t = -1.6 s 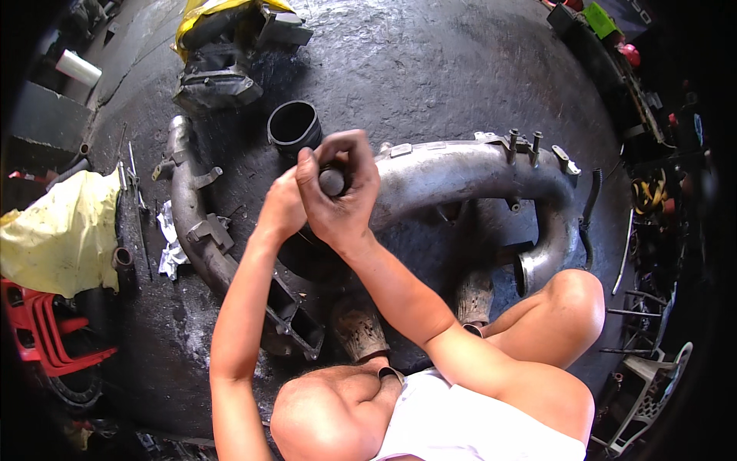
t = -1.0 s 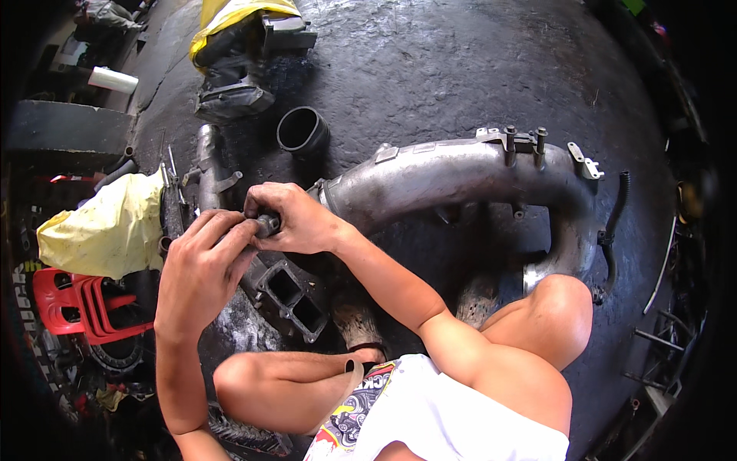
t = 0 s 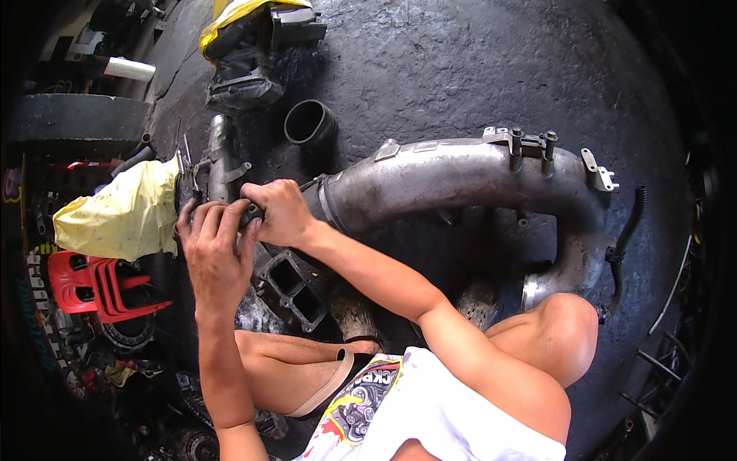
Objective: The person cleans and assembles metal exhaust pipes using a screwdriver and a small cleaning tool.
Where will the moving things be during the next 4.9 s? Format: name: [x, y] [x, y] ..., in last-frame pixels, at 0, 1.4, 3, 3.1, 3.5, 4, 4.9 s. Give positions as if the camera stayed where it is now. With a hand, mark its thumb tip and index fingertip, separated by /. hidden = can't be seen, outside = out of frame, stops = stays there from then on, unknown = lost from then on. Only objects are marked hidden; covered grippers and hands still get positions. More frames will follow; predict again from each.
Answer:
black-handled screwdriver: [252, 212] [268, 231] stops
left hand: [253, 224]/[243, 203] [283, 231]/[248, 231] [262, 224]/[248, 223] [259, 222]/[247, 222] [261, 225]/[249, 240] [263, 219]/[254, 222] [264, 216]/[252, 238]
right hand: [250, 224]/[248, 204] [258, 229]/[268, 212] [265, 243]/[249, 215] [262, 242]/[247, 212] [256, 232]/[259, 219] [262, 234]/[253, 210] [263, 214]/[269, 208]

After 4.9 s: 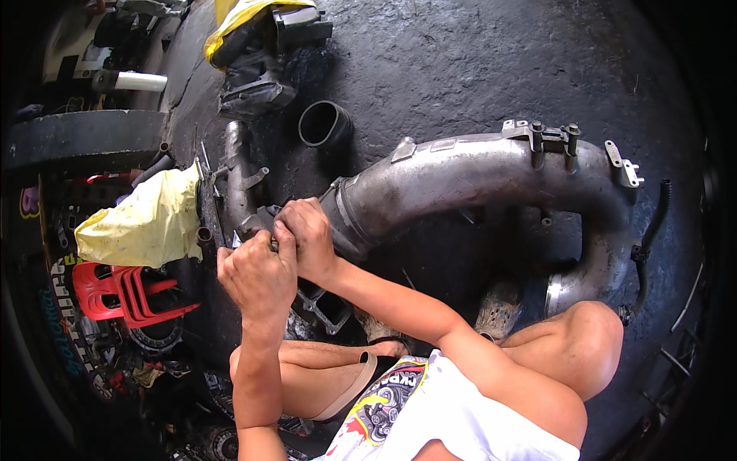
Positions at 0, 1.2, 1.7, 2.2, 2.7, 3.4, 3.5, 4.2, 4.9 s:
black-handled screwdriver: [278, 240] [283, 243] [285, 237] [284, 251] [289, 245] [281, 246] [280, 246] [285, 246] [303, 250]
left hand: [276, 228]/[267, 251] [289, 233]/[270, 242] [287, 226]/[270, 244] [291, 240]/[269, 246] [292, 239]/[278, 243] [288, 230]/[268, 240] [295, 232]/[272, 240] [315, 255]/[293, 199] [330, 259]/[310, 203]
right hand: [276, 226]/[282, 220] [275, 236]/[273, 214] [285, 244]/[275, 214] [293, 251]/[279, 240] [292, 247]/[280, 225] [290, 255]/[281, 241] [295, 255]/[279, 242] [282, 261]/[258, 225] [312, 279]/[287, 260]

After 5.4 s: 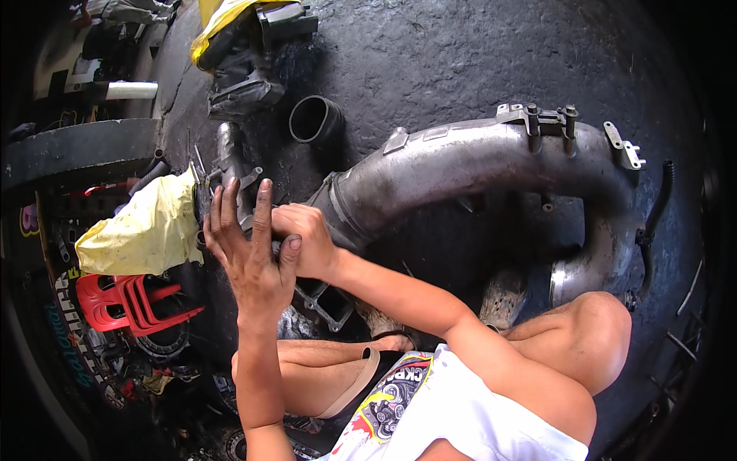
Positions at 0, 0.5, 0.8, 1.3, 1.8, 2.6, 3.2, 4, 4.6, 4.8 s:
right hand: [270, 239]/[280, 227] [267, 242]/[272, 232] [280, 249]/[277, 234] [269, 236]/[268, 227] [264, 243]/[261, 222] [267, 247]/[266, 231] [288, 261]/[276, 248] [276, 249]/[266, 234] [268, 248]/[274, 233] [276, 252]/[274, 237]

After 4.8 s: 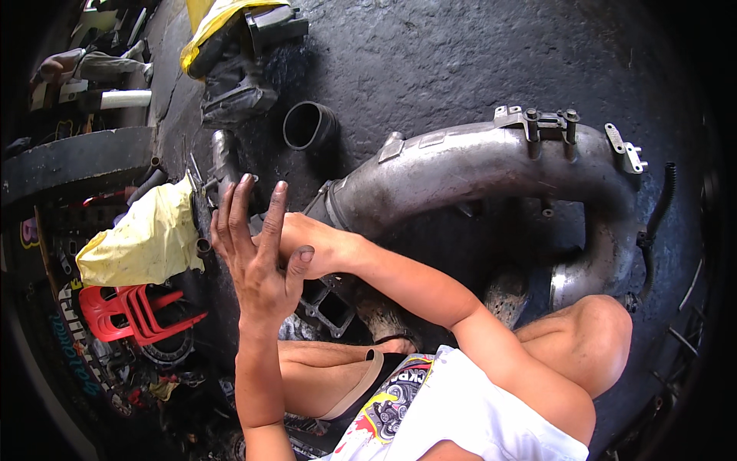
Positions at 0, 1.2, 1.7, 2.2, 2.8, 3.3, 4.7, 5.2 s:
black-handled screwdriver: hidden hidden hidden hidden hidden hidden [467, 160] [487, 135]
black rubber elbow hose: [325, 207] [325, 207] [325, 207] [325, 207] [325, 207] [325, 207] [331, 233] [325, 234]
right hand: [273, 268]/[270, 253] [257, 257]/[261, 243] [276, 272]/[261, 257] [264, 251]/[272, 238] [262, 263]/[261, 248] [249, 254]/[252, 236] [549, 98]/[535, 128] [571, 89]/[559, 117]

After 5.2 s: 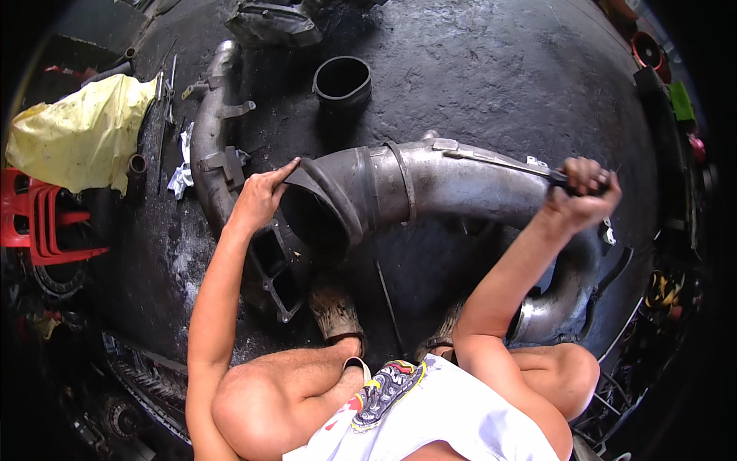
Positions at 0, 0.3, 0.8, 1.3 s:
black-handled screwdriver: [541, 174] [461, 159] [479, 166] [529, 197]
large curved metal pipe: [497, 188] [508, 197] [517, 209] [491, 188]
left hand: [286, 186]/[298, 158] [280, 193]/[290, 172] [272, 192]/[283, 174] [275, 172]/[287, 155]
right hand: [613, 174]/[600, 186] [535, 128]/[524, 141] [548, 132]/[535, 146] [602, 191]/[587, 201]

